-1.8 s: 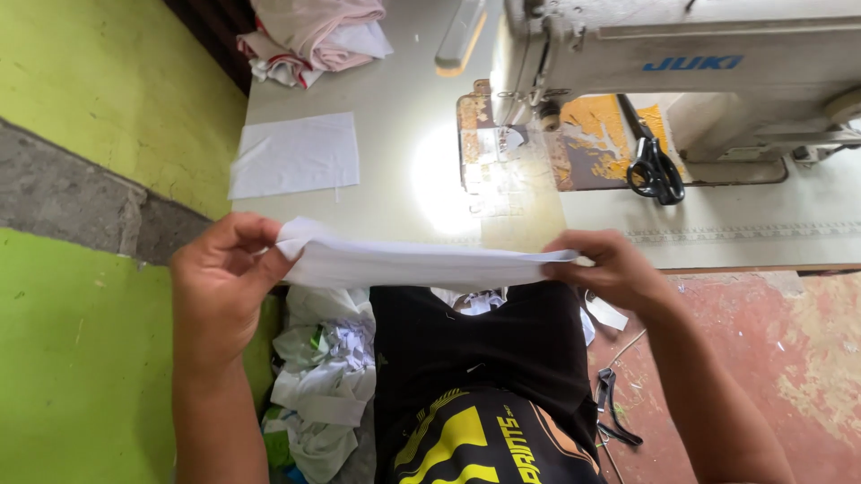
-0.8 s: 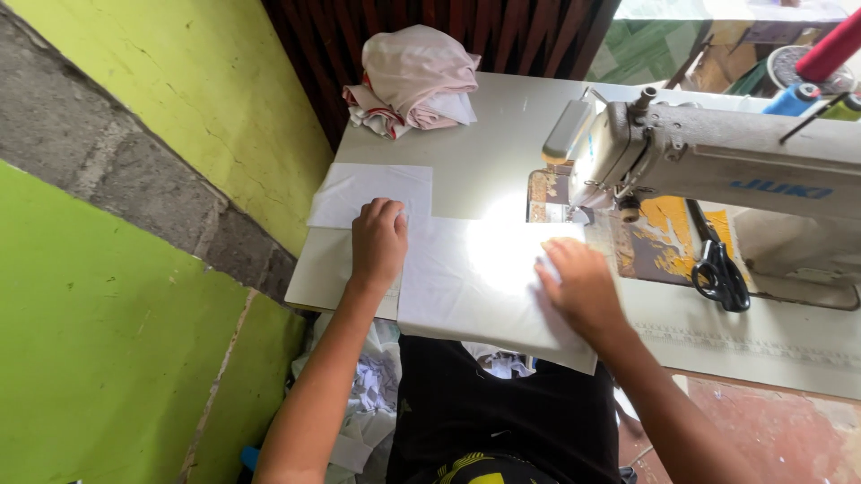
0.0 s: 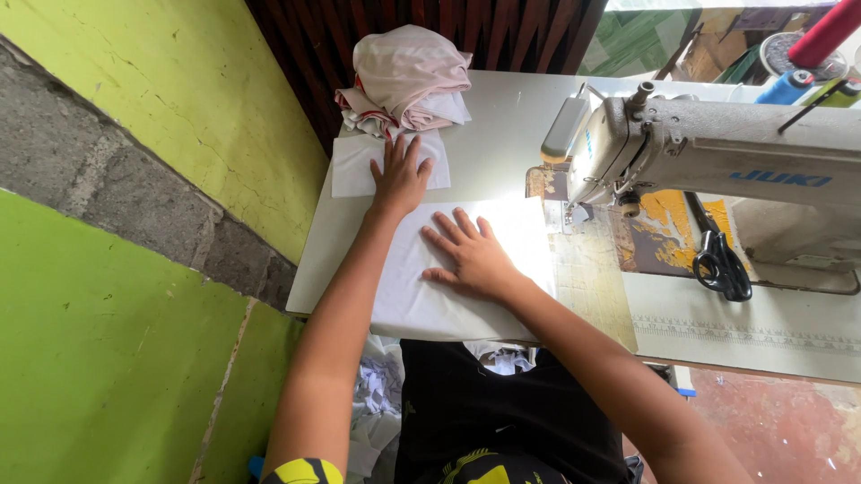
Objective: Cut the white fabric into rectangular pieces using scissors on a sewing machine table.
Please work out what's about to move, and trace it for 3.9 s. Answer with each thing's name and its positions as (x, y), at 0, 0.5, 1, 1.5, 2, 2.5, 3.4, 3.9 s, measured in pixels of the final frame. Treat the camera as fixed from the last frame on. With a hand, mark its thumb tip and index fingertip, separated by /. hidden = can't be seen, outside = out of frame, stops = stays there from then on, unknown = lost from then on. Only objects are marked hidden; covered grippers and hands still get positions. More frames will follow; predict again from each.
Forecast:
small white fabric piece: (390, 163) (390, 161) (402, 165) (446, 255) (483, 241) (489, 282) (480, 287) (475, 288)
left hand: (427, 160)/(416, 144) (410, 182)/(409, 186) (399, 156)/(399, 163) (401, 244)/(403, 239) (420, 237)/(424, 231) (430, 306)/(445, 299) (417, 320)/(435, 309) (442, 271)/(434, 243)
right hand: (421, 274)/(422, 229) (441, 247)/(441, 217) (417, 163)/(416, 161) (492, 228)/(482, 227) (560, 229)/(553, 226) (561, 306)/(552, 303) (545, 326)/(543, 321) (487, 278)/(490, 243)

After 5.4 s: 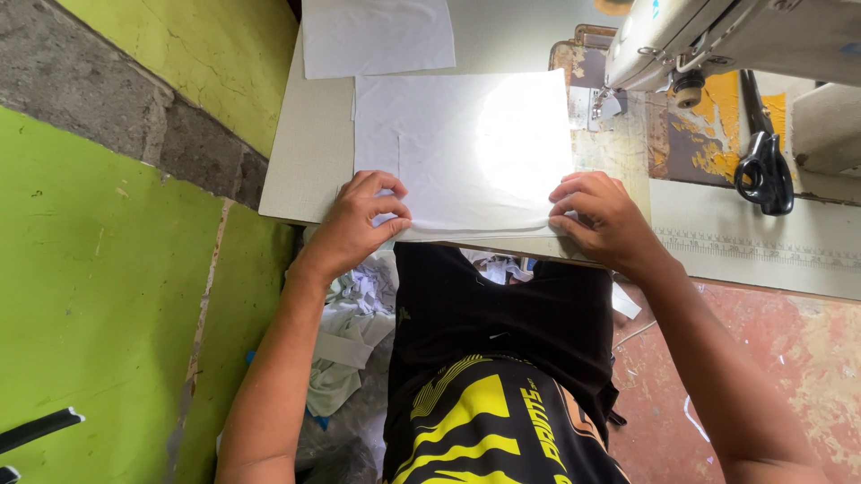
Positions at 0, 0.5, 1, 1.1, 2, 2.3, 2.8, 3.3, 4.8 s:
left hand: (407, 225)/(405, 226) (409, 229)/(407, 230) (406, 202)/(406, 204) (406, 187)/(406, 185) (356, 197)/(342, 194) (353, 187)/(347, 187) (352, 208)/(344, 184) (354, 214)/(365, 212) (374, 202)/(376, 184)
right hand: (552, 220)/(552, 218) (556, 220)/(557, 219) (557, 209)/(554, 206) (558, 197)/(554, 192) (559, 207)/(555, 197) (560, 211)/(557, 200) (567, 216)/(564, 207) (567, 217)/(564, 204) (562, 239)/(553, 227)

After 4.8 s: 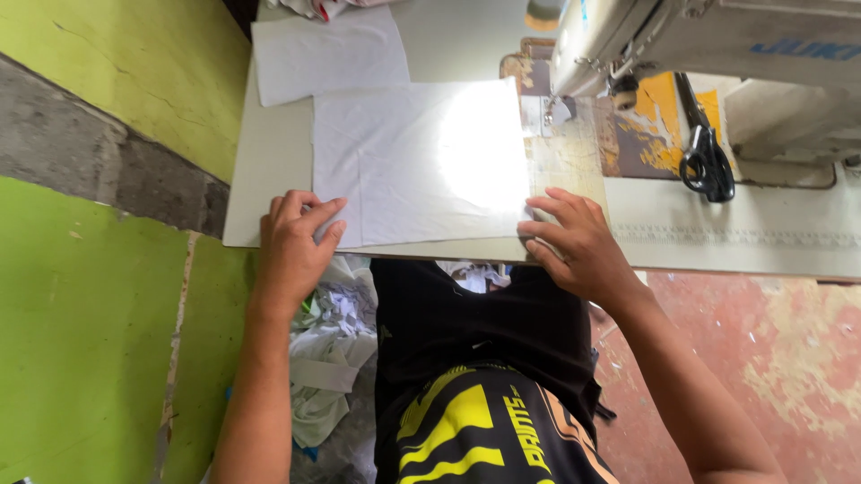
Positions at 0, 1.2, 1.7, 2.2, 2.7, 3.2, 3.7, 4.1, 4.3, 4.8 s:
black scissors: (702, 145) (702, 145) (701, 155) (573, 352) (535, 325) (534, 317) (532, 299) (534, 295) (529, 276) (527, 258)
left hand: (341, 222)/(342, 203) (343, 193)/(334, 163) (493, 207)/(493, 176) stops
right hand: (528, 242)/(518, 231) (721, 187)/(729, 166) (704, 190)/(716, 194) (604, 389)/(577, 413) (526, 347)/(545, 367) (523, 347)/(546, 368) (519, 323)/(539, 345) (523, 326)/(545, 346) (518, 305)/(540, 329) (517, 293)/(542, 312)

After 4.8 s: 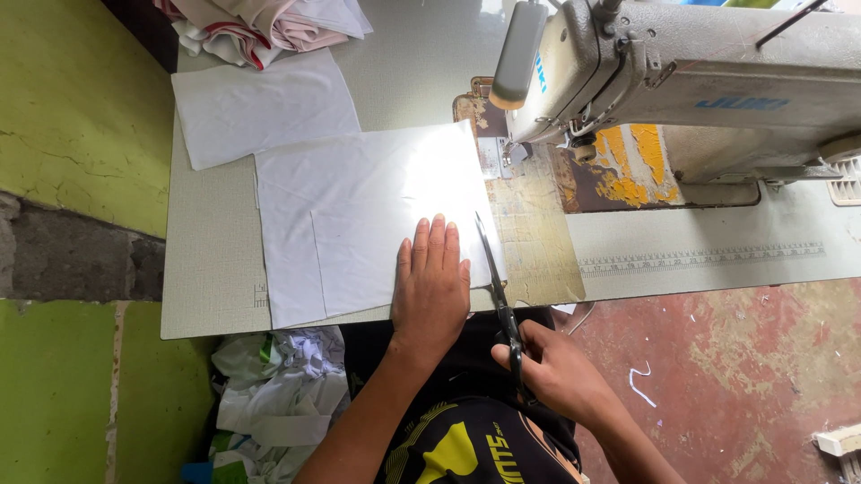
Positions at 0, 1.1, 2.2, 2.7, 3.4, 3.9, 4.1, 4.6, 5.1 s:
black scissors: (504, 312) (500, 288) (499, 439) (356, 425) (333, 412) (334, 402) (330, 382) (329, 367) (331, 353)
left hand: (465, 261)/(452, 223) (466, 262)/(453, 224) (343, 275)/(345, 234) (286, 291)/(270, 248) stops
right hand: (497, 346)/(524, 362) (493, 309)/(522, 330) outside (350, 462)/(370, 468) (318, 444)/(361, 463) (322, 432)/(355, 449) (316, 411)/(356, 431) (318, 394)/(347, 414) (319, 375)/(350, 396)

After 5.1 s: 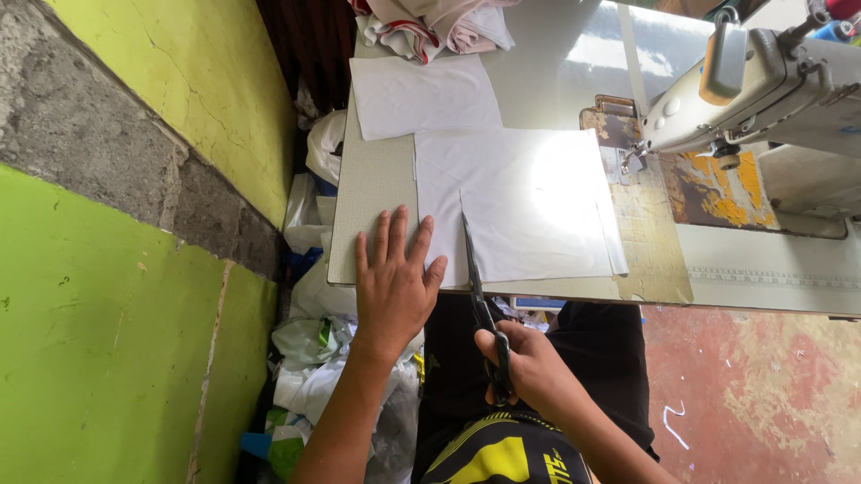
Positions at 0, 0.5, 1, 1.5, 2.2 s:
black scissors: (483, 312) (481, 291) (480, 275) (548, 345) (691, 339)
left hand: (444, 258)/(429, 217) (447, 259)/(430, 217) (449, 258)/(433, 220) (451, 243)/(424, 197) (588, 243)/(575, 197)
right hand: (474, 330)/(493, 355) (471, 305)/(488, 331) (467, 284)/(476, 315) (573, 362)/(563, 396) (724, 372)/(683, 378)

